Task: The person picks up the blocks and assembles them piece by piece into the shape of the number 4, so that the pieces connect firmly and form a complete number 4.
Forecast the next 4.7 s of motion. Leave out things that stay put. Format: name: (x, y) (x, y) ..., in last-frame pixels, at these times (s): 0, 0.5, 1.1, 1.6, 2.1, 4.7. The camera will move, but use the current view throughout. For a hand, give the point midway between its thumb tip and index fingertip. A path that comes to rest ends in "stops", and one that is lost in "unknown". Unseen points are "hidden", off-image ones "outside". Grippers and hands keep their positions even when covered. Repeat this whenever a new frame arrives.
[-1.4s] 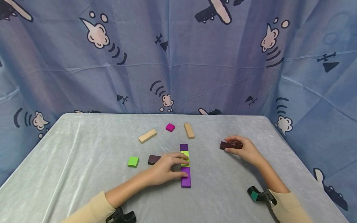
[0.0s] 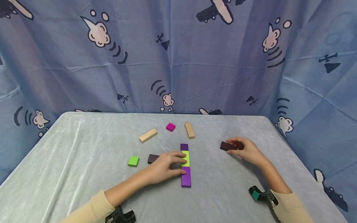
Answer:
dark brown rectangular block: (231, 147) (232, 147) (230, 147) (227, 146) (223, 147) (204, 147)
right hand: (232, 146) (232, 146) (231, 146) (227, 146) (224, 147) (205, 147)

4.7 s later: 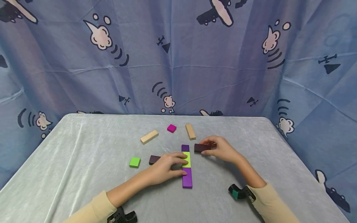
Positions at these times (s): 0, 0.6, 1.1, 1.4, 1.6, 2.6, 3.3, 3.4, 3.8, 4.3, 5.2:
dark brown rectangular block: (205, 148) (200, 149) (199, 149) stops
right hand: (206, 148) (202, 149) (202, 149) (201, 149) (201, 149) (201, 149) (201, 148) (201, 148) (200, 147) (197, 150) (194, 154)

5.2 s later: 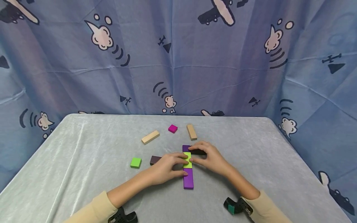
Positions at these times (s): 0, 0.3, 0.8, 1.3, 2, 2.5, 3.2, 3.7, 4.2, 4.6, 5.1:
left hand: (194, 169) (194, 169) (197, 170) (198, 177) (197, 176) (192, 171) (177, 162) (172, 162) (169, 162) (170, 161) (171, 159)

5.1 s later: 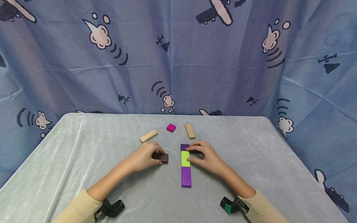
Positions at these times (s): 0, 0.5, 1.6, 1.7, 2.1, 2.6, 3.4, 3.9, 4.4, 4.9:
dark brown rectangular block: (160, 157) (164, 152) (170, 146) (170, 146) (172, 147) stops
left hand: (170, 158) (173, 153) (179, 147) (179, 147) (181, 148) (182, 149) unknown

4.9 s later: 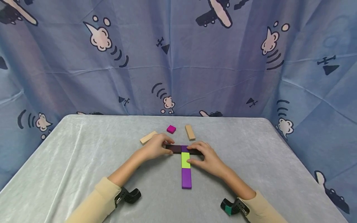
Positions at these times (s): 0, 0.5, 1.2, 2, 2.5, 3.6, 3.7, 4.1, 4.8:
left hand: (179, 148) (180, 147) (189, 153) (190, 157) stops
right hand: (193, 154) (193, 155) (193, 154) (194, 154) (194, 151) (197, 138) (197, 137) (197, 133) (197, 130)

